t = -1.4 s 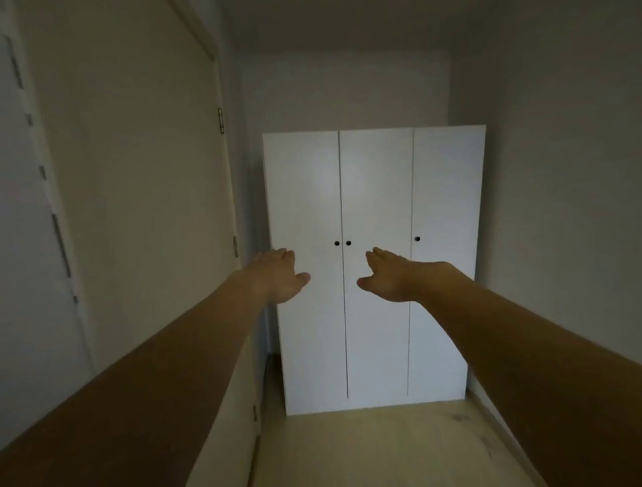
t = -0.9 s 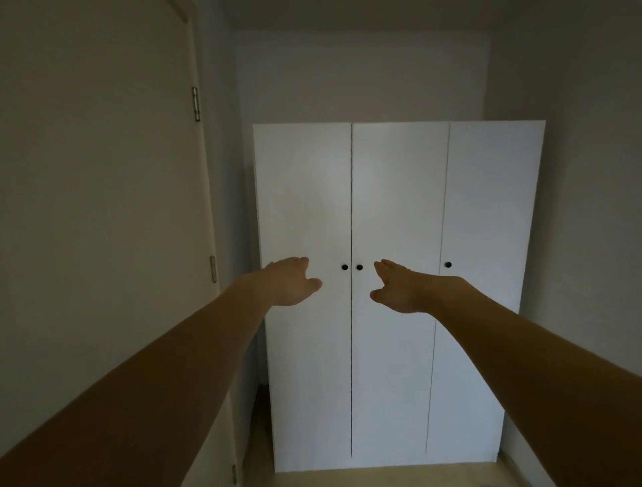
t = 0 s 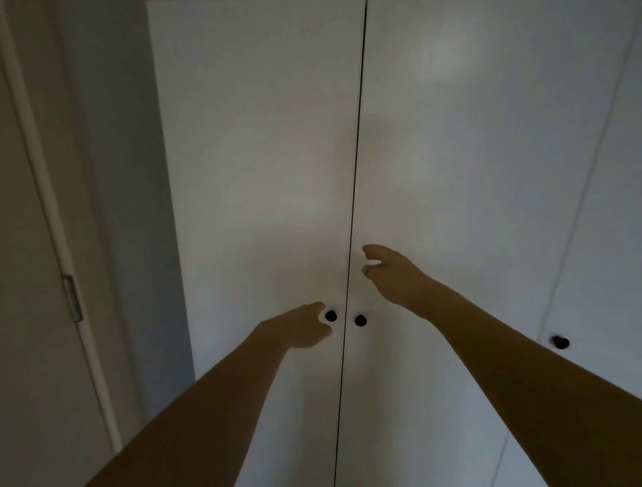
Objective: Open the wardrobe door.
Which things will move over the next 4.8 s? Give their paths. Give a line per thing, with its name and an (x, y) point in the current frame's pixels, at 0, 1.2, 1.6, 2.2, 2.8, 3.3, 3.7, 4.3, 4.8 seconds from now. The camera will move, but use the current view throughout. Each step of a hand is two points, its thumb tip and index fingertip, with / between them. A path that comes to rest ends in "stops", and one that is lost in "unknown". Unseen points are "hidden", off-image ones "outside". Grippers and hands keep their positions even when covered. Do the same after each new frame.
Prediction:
white wardrobe door (left-hinged): (266, 301) (151, 358) (68, 350) (127, 310) stops
white wardrobe door (right-hinged): (451, 306) (451, 306) (451, 306) (451, 306) (451, 306) (460, 327) (534, 393) outside (641, 398)
left hand: (328, 324)/(323, 299) (151, 435)/(130, 446) outside (183, 323)/(160, 294) (350, 302)/(353, 309) (354, 332)/(351, 345) outside outside outside
right hand: (364, 263)/(364, 244) (78, 332)/(118, 273) outside (272, 252)/(292, 210) (334, 234)/(385, 203) (350, 260)/(397, 214) (523, 354)/(594, 271) outside outside

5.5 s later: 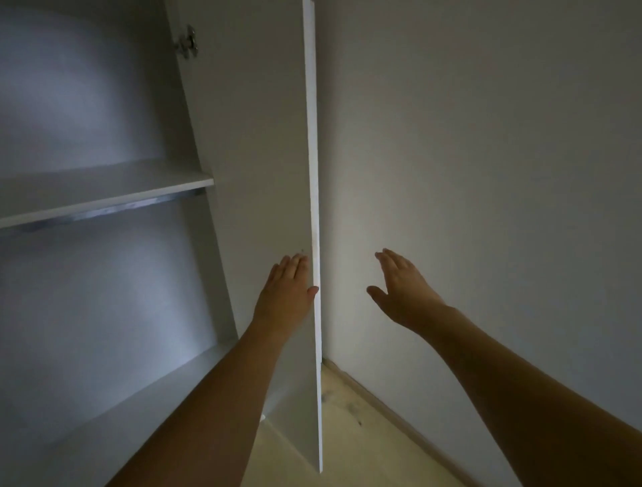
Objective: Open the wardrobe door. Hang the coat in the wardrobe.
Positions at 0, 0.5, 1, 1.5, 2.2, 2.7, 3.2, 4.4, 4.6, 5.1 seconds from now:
left hand: (314, 283)/(303, 251) (464, 387)/(445, 332) outside unknown
right hand: (369, 283)/(379, 247) (591, 446)/(600, 374) outside unknown

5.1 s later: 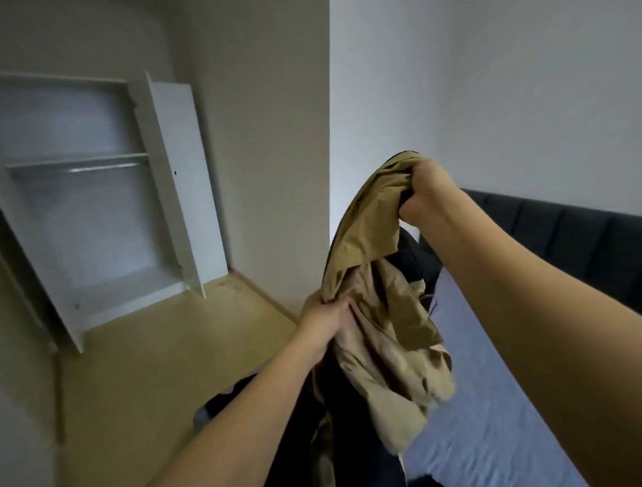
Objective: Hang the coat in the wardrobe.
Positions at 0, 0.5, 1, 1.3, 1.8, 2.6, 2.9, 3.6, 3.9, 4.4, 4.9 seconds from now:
tan and black coat: (376, 336) (243, 259) (155, 251) (124, 232) (125, 226) (115, 209) (113, 205) (131, 186) (130, 189) (122, 186) (112, 189)
left hand: (352, 293)/(348, 289) (180, 132)/(171, 138) (120, 149)/(123, 154) (90, 179)/(77, 176) (89, 208)/(92, 213) (104, 193)/(102, 186) (100, 188)/(102, 190) (112, 162)/(112, 167) (108, 175)/(107, 179) (87, 158)/(90, 160) (95, 149)/(97, 147)

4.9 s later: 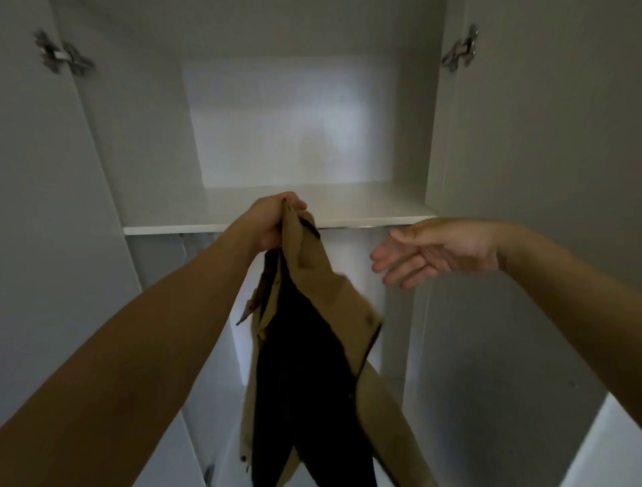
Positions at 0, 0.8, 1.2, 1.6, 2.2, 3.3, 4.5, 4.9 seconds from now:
tan and black coat: (311, 356) (308, 358) (324, 366) (331, 355) (322, 331) (262, 298) (352, 359) (347, 338)
white wire hanger: hidden hidden hidden hidden hidden (221, 273) (305, 282) (323, 275)
left hand: (298, 213)/(302, 211) (299, 226)/(294, 218) (260, 257)/(266, 261) (288, 234)/(295, 206) (289, 232)/(288, 236) (226, 263)/(227, 268) (279, 278)/(271, 294) (297, 277)/(293, 296)
right hand: (388, 239)/(375, 262) (335, 304)/(317, 296) (348, 246)/(356, 245) (378, 278)/(367, 246) (358, 238)/(353, 241) (282, 249)/(283, 253) (337, 262)/(342, 271) (342, 251)/(342, 257)

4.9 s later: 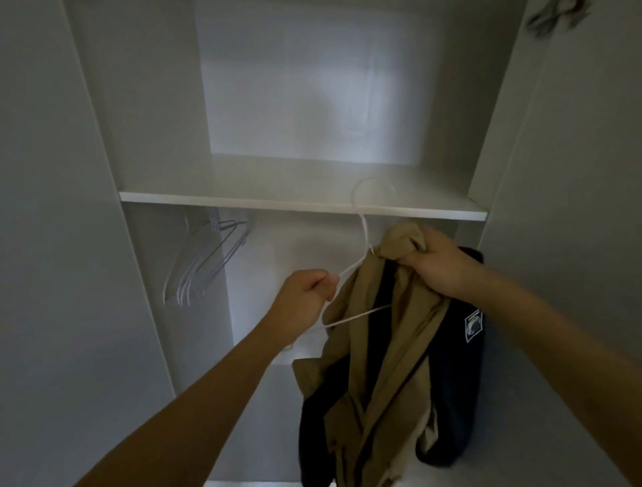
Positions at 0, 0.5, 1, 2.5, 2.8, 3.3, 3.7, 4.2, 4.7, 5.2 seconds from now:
tan and black coat: (391, 356) (399, 337) (422, 347) (383, 293) (390, 291) (385, 296) (394, 294) (391, 345) (396, 388) (409, 357)
white wire hanger: (366, 276) (390, 212) (430, 225) (397, 171) (419, 171) (413, 183) (453, 183) (445, 253) (429, 287) (477, 286)
left hand: (332, 275)/(328, 299) (348, 348)/(325, 321) (295, 284)/(302, 295) (385, 115)/(398, 111) (386, 249)/(381, 231) (415, 304)/(389, 274) (365, 296)/(358, 280) (333, 267)/(342, 248) (372, 293)/(386, 279) (308, 322)/(311, 335)
right hand: (392, 250)/(389, 257) (418, 186)/(422, 196) (449, 205)/(451, 208) (383, 195)/(421, 151) (431, 171)/(433, 153) (420, 175)/(427, 156) (468, 171)/(475, 157) (447, 258)/(434, 258) (407, 299)/(421, 305) (460, 289)/(471, 297)

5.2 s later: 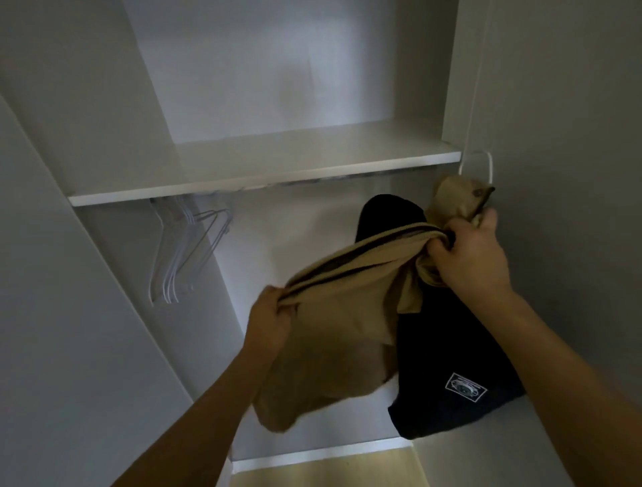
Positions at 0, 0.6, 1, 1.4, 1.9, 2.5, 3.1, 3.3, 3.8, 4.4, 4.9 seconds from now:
tan and black coat: (391, 316) (414, 341) (380, 361) (376, 370) (387, 358) (392, 348) (359, 401) (356, 398) (396, 394) (391, 405) (396, 405)
white wire hanger: (451, 231) (441, 234) (443, 284) (418, 287) (425, 285) (475, 269) (409, 330) (404, 326) (392, 316) (395, 315) (398, 325)
left hand: (286, 298)/(290, 310) (335, 317)/(333, 311) (339, 255)/(347, 234) (363, 253)/(373, 229) (353, 241)/(344, 246) (281, 306)/(285, 311) (335, 295)/(335, 293) (372, 285)/(377, 275) (358, 291)/(365, 297) (340, 263)/(355, 264) (351, 286)/(367, 269)
right hand: (435, 237)/(447, 243) (436, 242)/(415, 236) (419, 306)/(416, 310) (373, 310)/(371, 282) (402, 297)/(408, 308) (453, 281)/(443, 250) (368, 353)/(384, 299) (361, 336)/(366, 332) (370, 326)/(372, 309) (394, 307)/(402, 334) (391, 318)/(387, 333)

